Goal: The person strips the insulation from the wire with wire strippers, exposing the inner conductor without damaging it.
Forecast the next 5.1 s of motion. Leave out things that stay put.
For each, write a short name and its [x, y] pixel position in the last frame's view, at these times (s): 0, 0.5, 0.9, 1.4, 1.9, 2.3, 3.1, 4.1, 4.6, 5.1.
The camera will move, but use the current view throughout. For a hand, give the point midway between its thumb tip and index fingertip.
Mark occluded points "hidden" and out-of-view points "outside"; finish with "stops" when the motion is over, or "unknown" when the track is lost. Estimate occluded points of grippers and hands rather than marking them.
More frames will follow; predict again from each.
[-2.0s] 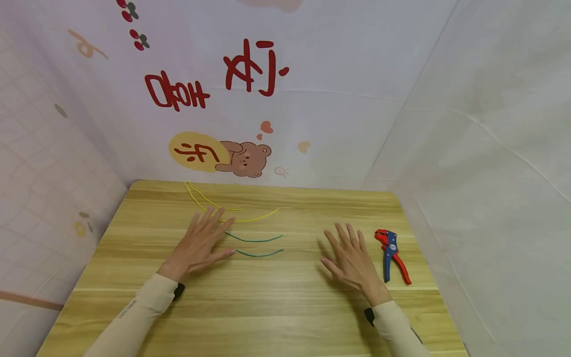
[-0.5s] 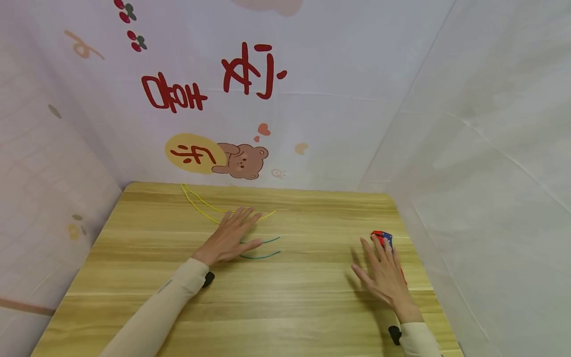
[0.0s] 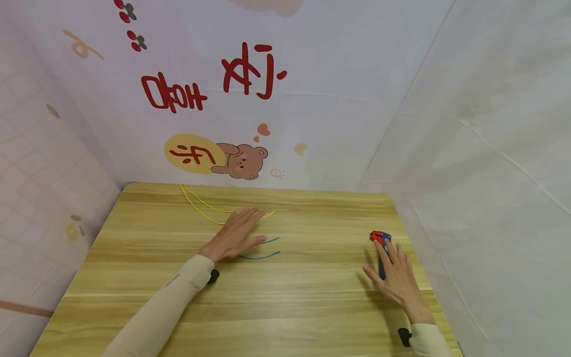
red and blue wire stripper: [385, 248] [385, 248] [386, 252] [386, 251] [386, 252] [383, 255] [383, 251] [360, 244] [338, 240] [320, 242]
long yellow wire: [194, 206] [194, 206] [194, 206] [194, 207] [194, 207] [193, 208] [193, 209] [190, 216] [185, 224] [187, 228]
left hand: [264, 226] [263, 223] [262, 223] [260, 225] [259, 224] [258, 222] [254, 221] [251, 220] [249, 224] [249, 233]
right hand: [372, 256] [381, 259] [386, 260] [387, 263] [387, 263] [388, 268] [380, 265] [347, 258] [328, 254] [309, 255]

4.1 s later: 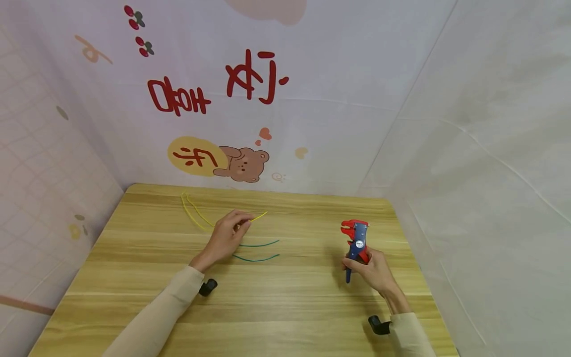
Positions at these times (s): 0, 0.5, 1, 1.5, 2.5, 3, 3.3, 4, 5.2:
red and blue wire stripper: [359, 246] [337, 242] [319, 243] [312, 241] [302, 242] stops
long yellow wire: [192, 217] [187, 225] [189, 228] [191, 229] [209, 225] [213, 225] stops
left hand: [251, 222] [249, 226] [250, 234] [251, 236] [256, 234] [260, 233] [261, 233] stops
right hand: [346, 261] [327, 256] [308, 257] [300, 255] [289, 257] [288, 258] [287, 260] stops

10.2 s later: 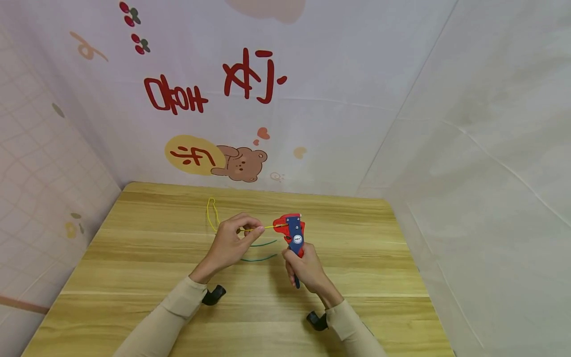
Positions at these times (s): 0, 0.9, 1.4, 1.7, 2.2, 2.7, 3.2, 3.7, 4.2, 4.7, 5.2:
red and blue wire stripper: [296, 242] [322, 241] [324, 244] [326, 245] [325, 248] [327, 248] [327, 248] [328, 249] [330, 250] [333, 250] [338, 253]
long yellow wire: [211, 222] [196, 221] [196, 219] [197, 218] [196, 216] [197, 216] [196, 216] stops
left hand: [262, 231] [244, 221] [245, 217] [247, 217] [249, 220] [250, 221] [252, 223] stops
right hand: [283, 260] [309, 256] [310, 259] [311, 258] [311, 262] [312, 261] [312, 261] [312, 260] [316, 260] [318, 259] [323, 260]

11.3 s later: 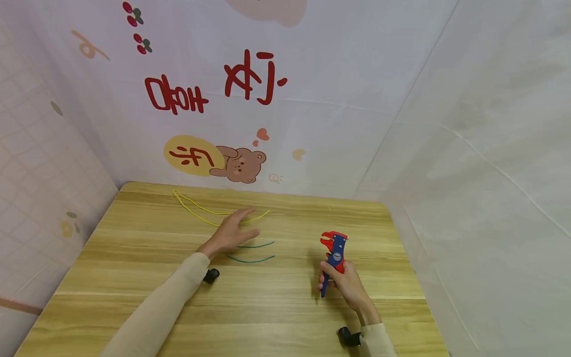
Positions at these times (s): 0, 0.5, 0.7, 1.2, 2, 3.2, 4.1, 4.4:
short green wire: [244, 247] [244, 247] [244, 247] [244, 247] [244, 247] [248, 251] [243, 235] [243, 231]
left hand: [256, 221] [250, 230] [250, 234] [250, 243] [252, 250] [251, 252] [248, 237] [249, 233]

